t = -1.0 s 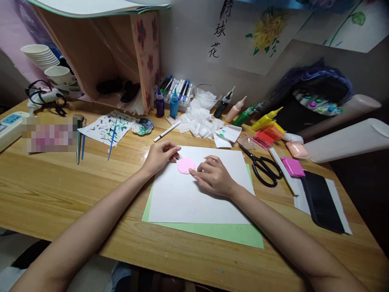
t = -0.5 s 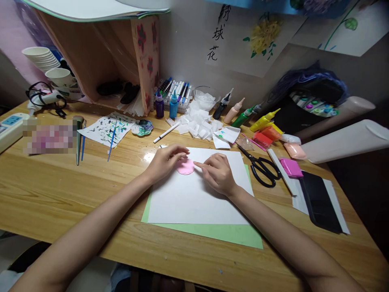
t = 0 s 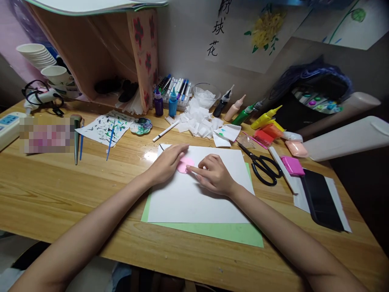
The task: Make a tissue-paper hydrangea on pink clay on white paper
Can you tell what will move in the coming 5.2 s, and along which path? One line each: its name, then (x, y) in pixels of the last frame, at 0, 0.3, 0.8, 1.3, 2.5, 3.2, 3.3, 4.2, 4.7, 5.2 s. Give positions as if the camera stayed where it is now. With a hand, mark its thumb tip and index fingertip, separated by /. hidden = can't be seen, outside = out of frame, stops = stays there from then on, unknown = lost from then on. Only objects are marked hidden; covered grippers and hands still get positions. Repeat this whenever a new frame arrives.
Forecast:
left hand: (184, 154)/(190, 147) (183, 155)/(187, 145) (189, 167)/(187, 140) (190, 162)/(184, 138) (177, 148)/(183, 142) (177, 148)/(182, 142) (177, 148)/(182, 142) (190, 166)/(192, 146) (187, 159)/(193, 146) (186, 157)/(191, 145)
right hand: (197, 174)/(188, 169) (194, 172)/(187, 168) (201, 169)/(194, 171) (198, 172)/(192, 169) (190, 182)/(182, 171) (187, 181)/(181, 167) (188, 179)/(182, 166) (197, 168)/(192, 162) (197, 169)/(191, 164) (196, 173)/(187, 167)

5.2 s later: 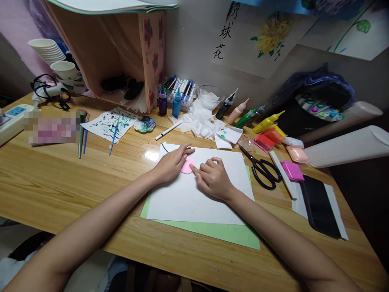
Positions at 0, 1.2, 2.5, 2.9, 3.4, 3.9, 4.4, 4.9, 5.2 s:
left hand: (187, 156)/(193, 145) (182, 147)/(190, 144) (183, 146)/(189, 143) (183, 146)/(188, 141) (183, 146)/(188, 141) (192, 163)/(190, 143) (196, 170)/(191, 140) (198, 163)/(191, 139) (196, 158)/(188, 137)
right hand: (197, 173)/(188, 167) (187, 182)/(179, 172) (185, 181)/(176, 165) (185, 182)/(175, 166) (189, 178)/(181, 161) (201, 164)/(192, 157) (212, 152)/(201, 155) (210, 154)/(200, 158) (209, 154)/(199, 158)

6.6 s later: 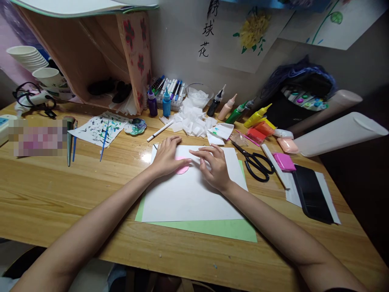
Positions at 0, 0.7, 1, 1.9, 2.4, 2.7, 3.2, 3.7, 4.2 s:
paint-stained white tissue: (219, 132) (219, 132) (219, 132) (217, 134) (245, 120) (260, 130) (217, 78) (188, 113) (199, 92)
left hand: (189, 160)/(183, 139) (188, 160)/(183, 139) (189, 164)/(185, 141) (191, 184)/(196, 154) (190, 181)/(203, 158) (189, 162)/(197, 140) (160, 141)/(161, 130) (150, 140)/(155, 139) (156, 143)/(159, 138)
right hand: (201, 159)/(191, 153) (196, 174)/(189, 174) (206, 162)/(194, 158) (221, 139)/(219, 131) (268, 118)/(264, 124) (287, 121)/(276, 125) (246, 65)/(239, 67) (182, 116)/(179, 119) (237, 136)/(238, 138)

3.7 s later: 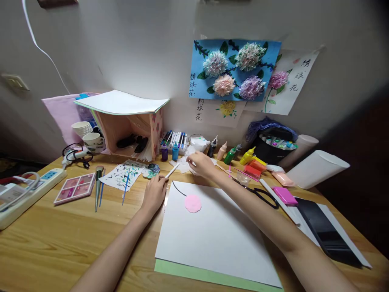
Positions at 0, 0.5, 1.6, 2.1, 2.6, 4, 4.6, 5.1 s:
paint-stained white tissue: (194, 157) (201, 143) stops
wooden craft stick: (223, 170) (226, 171) (235, 163) (221, 176) (231, 176) (209, 195) (208, 189) (200, 184)
small white tissue square: hidden hidden hidden (190, 167) (193, 187) (195, 197) stops
left hand: (166, 182)/(169, 181) (171, 185)/(173, 180) (198, 230)/(207, 208) (194, 171)/(190, 171) (192, 184)/(191, 189) (194, 192)/(193, 196) (194, 190)/(193, 196) (191, 188)/(194, 193)
right hand: (191, 161)/(188, 163) (238, 175)/(239, 177) (243, 167)/(243, 167) (222, 175)/(220, 175) (230, 175)/(225, 174) (216, 195)/(211, 193) (211, 184)/(209, 188) (197, 184)/(198, 188)

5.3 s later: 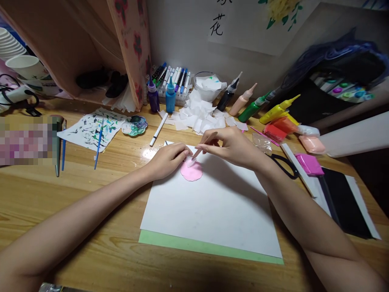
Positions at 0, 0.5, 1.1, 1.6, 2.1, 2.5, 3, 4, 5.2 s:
right hand: (196, 148)/(201, 152) (199, 136)/(201, 148) (197, 137)/(200, 150) (197, 138)/(200, 152) (198, 139)/(201, 151) (198, 140)/(202, 153) (199, 135)/(202, 147) (198, 139)/(201, 152) (196, 144)/(198, 154)

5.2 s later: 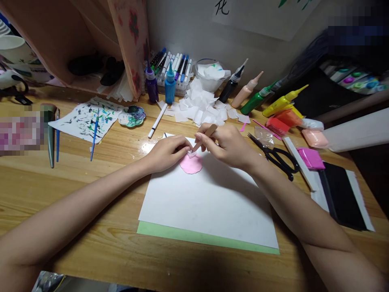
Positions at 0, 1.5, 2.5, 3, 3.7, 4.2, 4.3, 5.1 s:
wooden craft stick: (204, 138) (226, 114) (212, 149) (213, 146) (206, 152) (206, 144) stops
small white tissue square: hidden (204, 113) (185, 143) (188, 154) (189, 147) (189, 152) stops
left hand: (189, 148)/(190, 152) (186, 139)/(185, 136) (179, 138)/(176, 141) (181, 152)/(181, 153) (183, 148)/(179, 151) stops
right hand: (197, 135)/(198, 146) (210, 114)/(213, 111) (202, 138)/(204, 160) (204, 134)/(209, 157) (198, 143)/(204, 161) (195, 132)/(204, 156) stops

